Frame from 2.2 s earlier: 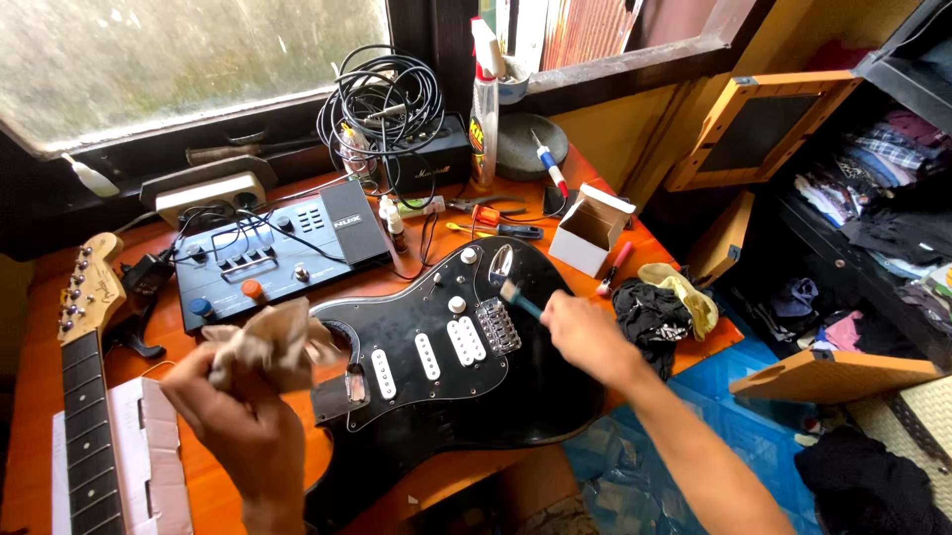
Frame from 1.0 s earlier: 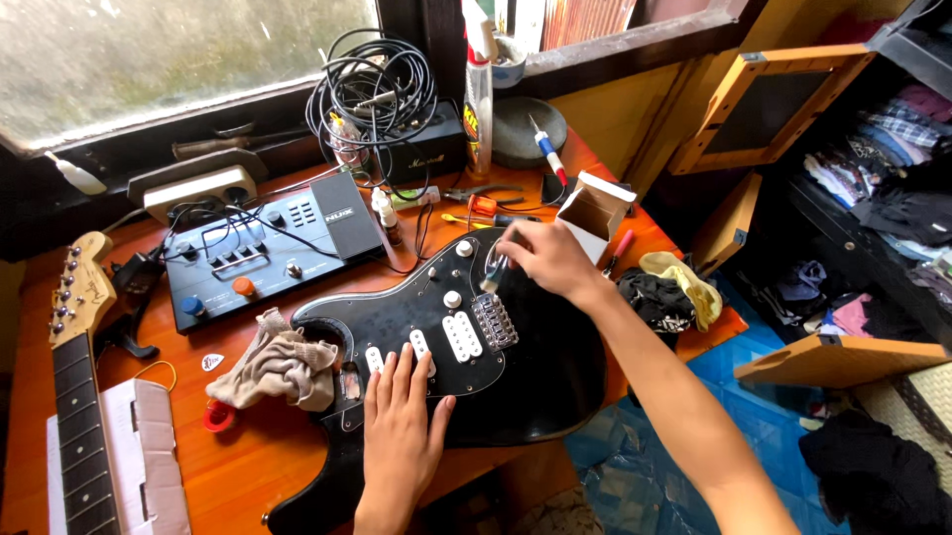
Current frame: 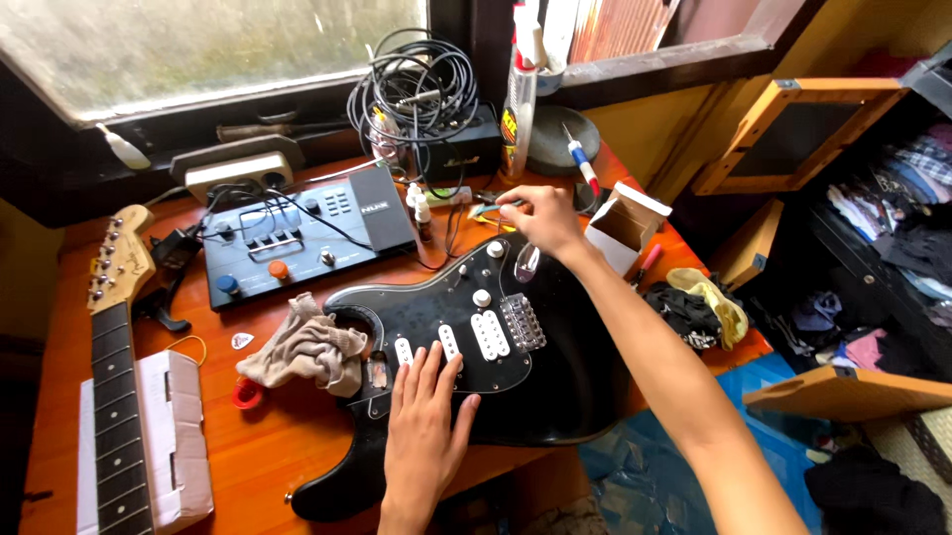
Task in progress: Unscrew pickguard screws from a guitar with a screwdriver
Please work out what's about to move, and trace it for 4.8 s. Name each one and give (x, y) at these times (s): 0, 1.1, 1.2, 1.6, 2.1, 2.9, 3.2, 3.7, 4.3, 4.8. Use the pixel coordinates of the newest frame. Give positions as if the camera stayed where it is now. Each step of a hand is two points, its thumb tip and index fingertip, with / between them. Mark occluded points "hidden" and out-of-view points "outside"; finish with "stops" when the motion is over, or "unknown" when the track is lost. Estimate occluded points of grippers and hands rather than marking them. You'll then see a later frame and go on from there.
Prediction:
small blue-handled brush: (488, 210) (496, 225) (484, 214) (463, 227) (470, 232) stops
black-handled screwdriver: (555, 226) (555, 226) (555, 226) (555, 226) (545, 226) (534, 225) (534, 226) (548, 203) (549, 249) (534, 256)
left hand: (475, 396)/(459, 356) (465, 395)/(460, 374) (461, 397)/(463, 379) (462, 403)/(462, 383) (462, 400)/(464, 385) (466, 400)/(468, 384) (466, 399)/(468, 384) (468, 401)/(470, 386) (501, 342)/(494, 313) (515, 341)/(504, 308)
right hand: (502, 209)/(498, 204) (497, 199)/(500, 204) (491, 195)/(492, 199) (475, 226)/(474, 223) (508, 213)/(500, 206) (560, 215)/(550, 222) (565, 226)/(556, 227) (564, 201)/(575, 204) (530, 254)/(539, 257) (515, 257)/(529, 258)

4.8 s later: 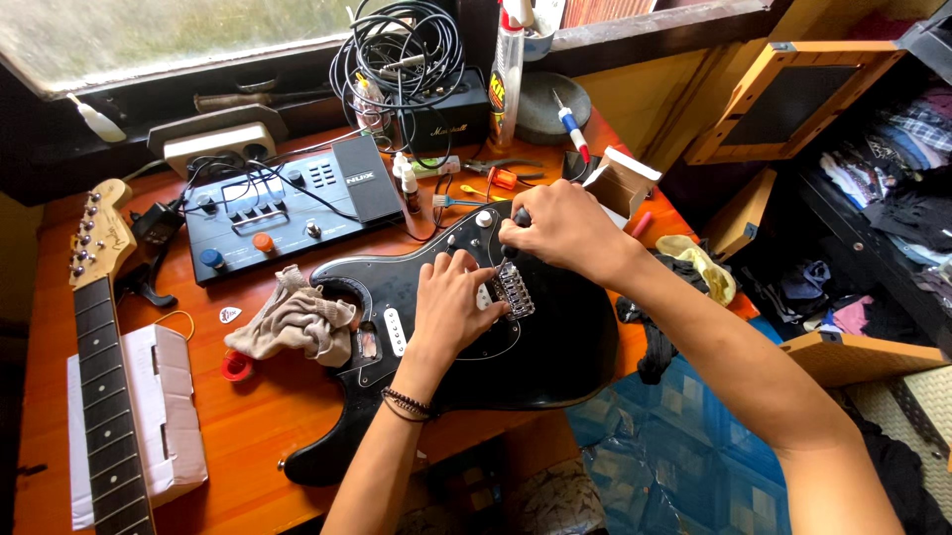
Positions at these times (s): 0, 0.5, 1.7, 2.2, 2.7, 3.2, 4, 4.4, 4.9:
black-handled screwdriver: (521, 220) (517, 220) (498, 217) (491, 240) stops
left hand: (506, 310)/(493, 278) (504, 309)/(494, 277) (506, 312)/(493, 276) (491, 280)/(496, 274) (498, 280)/(497, 275) stops
right hand: (502, 224)/(517, 225) (502, 221)/(519, 222) (475, 234)/(497, 217) (494, 247)/(498, 240) (477, 219)/(522, 217) (490, 239)/(501, 232) (501, 246)/(500, 239) (478, 229)/(510, 223) (501, 250)/(491, 245)

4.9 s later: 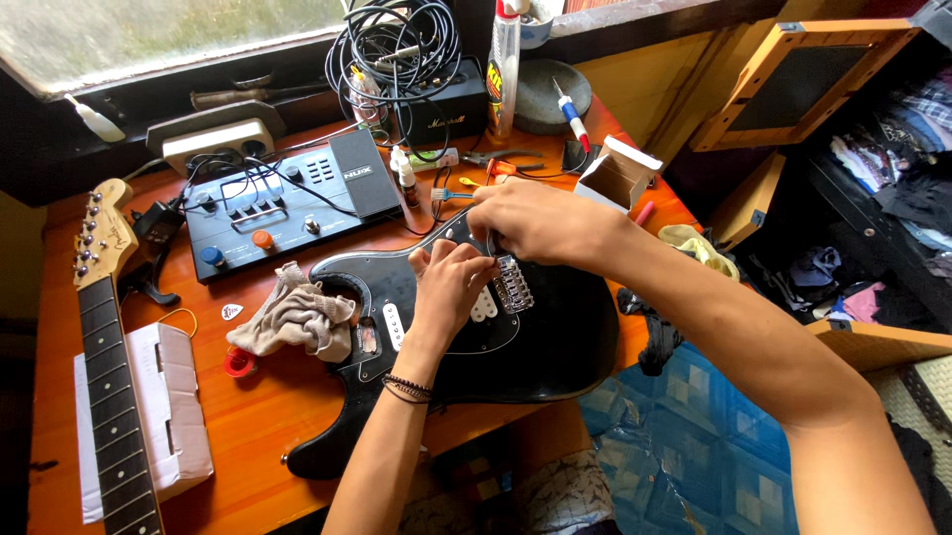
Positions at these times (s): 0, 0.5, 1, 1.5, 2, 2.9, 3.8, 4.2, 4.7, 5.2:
black-handled screwdriver: (491, 238) (494, 240) (492, 242) (489, 244) (490, 248) (489, 246) (488, 241) (484, 234) (478, 226) (483, 219)
right hand: (498, 243)/(488, 239) (485, 219)/(506, 215) (470, 224)/(502, 212) (460, 216)/(503, 210) (459, 230)/(490, 225) (464, 223)/(497, 213) (465, 219)/(497, 211) (471, 236)/(485, 226) (478, 234)/(470, 230) (478, 227)/(492, 217)

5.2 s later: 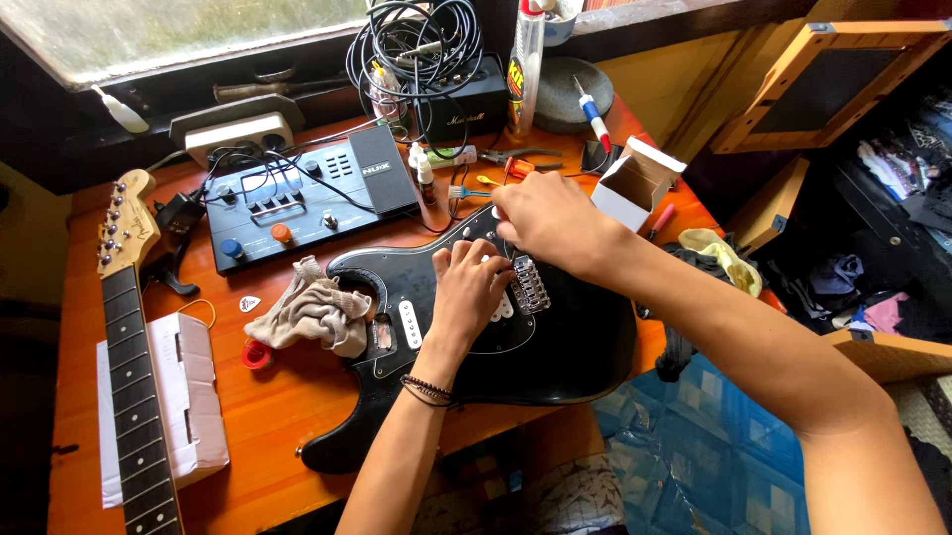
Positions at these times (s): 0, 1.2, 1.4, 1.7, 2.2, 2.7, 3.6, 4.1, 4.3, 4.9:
black-handled screwdriver: (503, 218) (509, 221) (507, 234) (509, 238) (507, 226) (510, 228) (514, 234) (494, 198) (503, 198) (503, 218)
right hand: (498, 226)/(512, 217) (503, 238)/(500, 218) (487, 207)/(527, 204) (502, 217)/(525, 211) (503, 243)/(496, 227) (514, 235)/(510, 224) (522, 224)/(516, 239) (500, 217)/(527, 226) (475, 208)/(522, 191) (504, 237)/(506, 220)

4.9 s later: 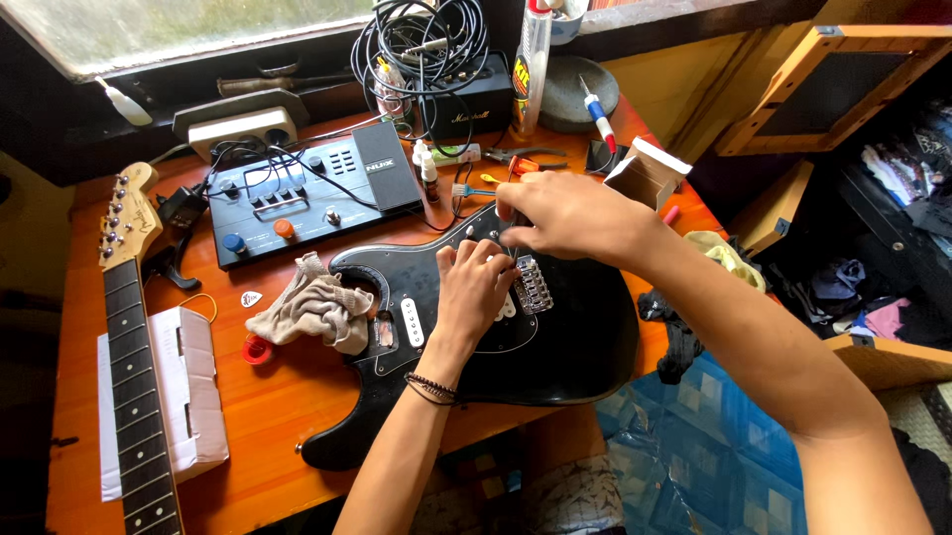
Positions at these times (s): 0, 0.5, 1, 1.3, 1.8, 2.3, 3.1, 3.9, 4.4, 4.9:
black-handled screwdriver: (507, 217) (505, 217) (510, 235) (507, 219) (508, 221) (509, 238) stops
right hand: (509, 236)/(510, 218) (501, 226)/(510, 207) (500, 218)/(518, 201) (503, 233)/(498, 218) (508, 221)/(512, 202) (477, 210)/(513, 204) (492, 212)/(521, 201) (502, 213)/(512, 204) (489, 217)/(521, 207) (499, 221)/(522, 202)

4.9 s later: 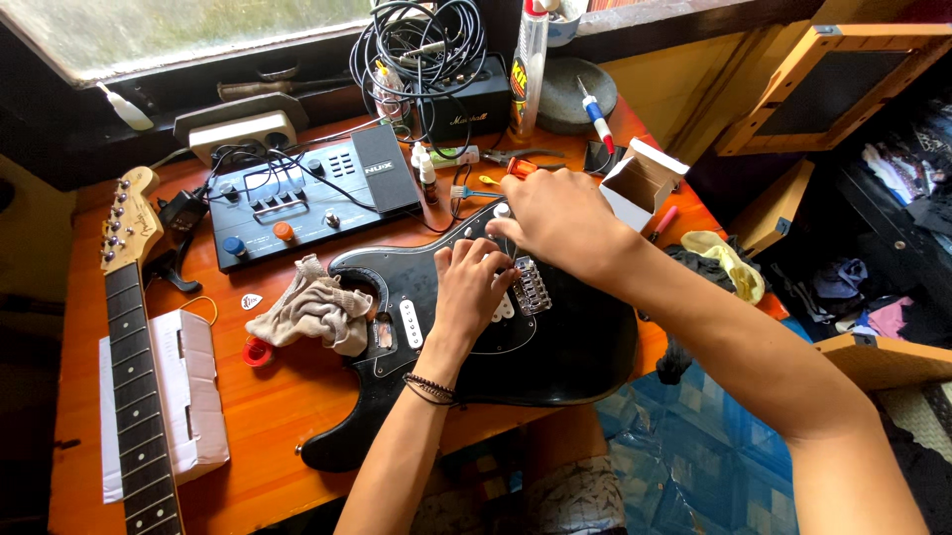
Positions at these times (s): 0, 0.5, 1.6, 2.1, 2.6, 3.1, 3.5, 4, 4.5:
black-handled screwdriver: (509, 244) hidden (507, 241) (504, 235) (509, 229) (510, 224) (509, 224) (505, 218) (507, 235)
right hand: (497, 222)/(520, 202) (487, 226)/(511, 210) (493, 216)/(521, 202) (501, 221)/(508, 211) (511, 236)/(506, 218) (497, 231)/(507, 206) (503, 231)/(506, 207) (498, 224)/(516, 212) (509, 234)/(510, 227)

